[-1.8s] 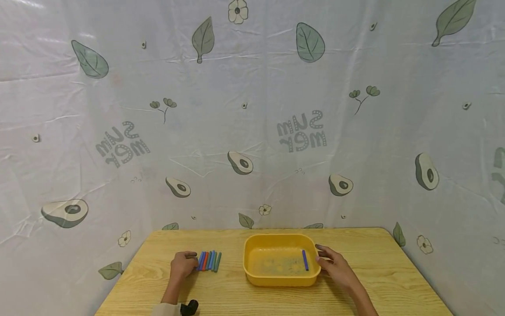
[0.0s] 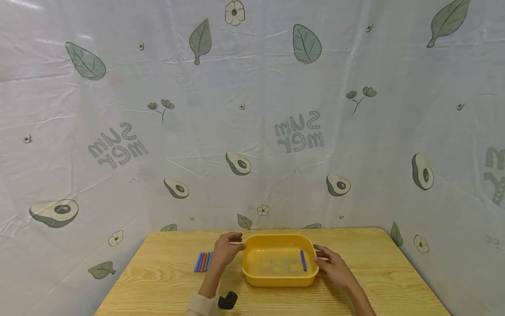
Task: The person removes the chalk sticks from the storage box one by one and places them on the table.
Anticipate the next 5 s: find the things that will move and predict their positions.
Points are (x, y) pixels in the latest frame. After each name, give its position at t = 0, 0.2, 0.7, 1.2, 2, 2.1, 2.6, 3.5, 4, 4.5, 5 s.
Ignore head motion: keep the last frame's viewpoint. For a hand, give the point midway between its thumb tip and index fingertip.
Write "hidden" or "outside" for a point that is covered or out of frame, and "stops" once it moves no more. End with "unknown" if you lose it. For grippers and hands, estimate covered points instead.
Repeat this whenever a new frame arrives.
blue chalk stick: (303, 261) (303, 261) (303, 261) (303, 261) (303, 261) (303, 258) (304, 257) (297, 251) (281, 244) (262, 238) (239, 237)
left hand: (249, 241) (261, 240) (283, 245) (298, 250) (310, 256) (311, 258) (309, 258) (301, 251) (286, 243) (267, 237) (244, 236)

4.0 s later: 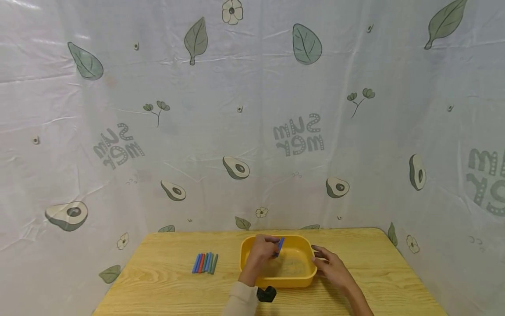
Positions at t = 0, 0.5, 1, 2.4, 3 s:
blue chalk stick: (279, 247) (260, 240) (237, 239) (195, 252) hidden
left hand: (284, 245) (265, 239) (242, 238) (199, 250) unknown

